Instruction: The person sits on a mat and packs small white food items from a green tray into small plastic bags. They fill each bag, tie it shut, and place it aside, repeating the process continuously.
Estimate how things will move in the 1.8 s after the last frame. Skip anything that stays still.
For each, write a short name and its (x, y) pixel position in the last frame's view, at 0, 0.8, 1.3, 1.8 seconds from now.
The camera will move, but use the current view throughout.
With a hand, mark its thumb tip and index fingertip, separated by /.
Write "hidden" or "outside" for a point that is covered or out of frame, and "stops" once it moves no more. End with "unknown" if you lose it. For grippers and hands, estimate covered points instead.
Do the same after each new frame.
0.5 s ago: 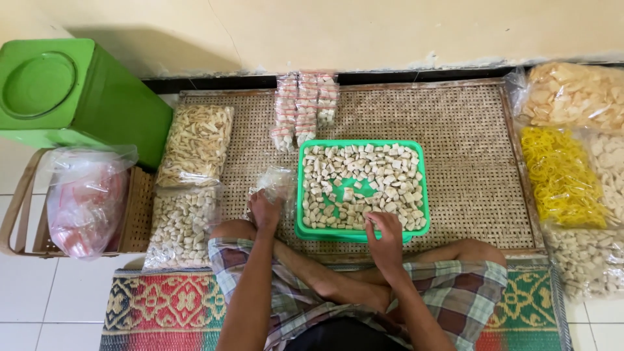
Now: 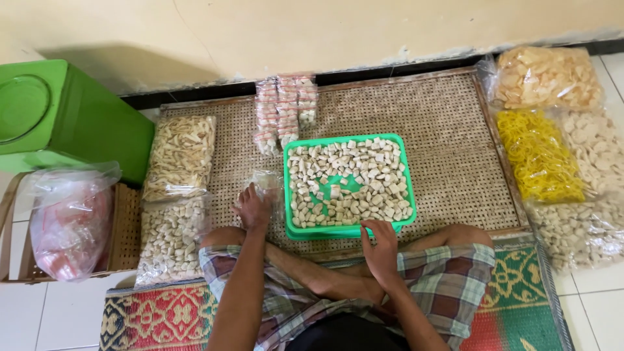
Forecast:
small clear plastic bag: hidden (276, 213) (310, 228) (333, 224)
left hand: (266, 197)/(252, 184) (285, 211)/(282, 207) (319, 229)/(292, 205) (319, 223)/(323, 221)
right hand: (364, 227)/(359, 221) (348, 232)/(349, 225) (331, 225)/(328, 223) (347, 218)/(345, 215)

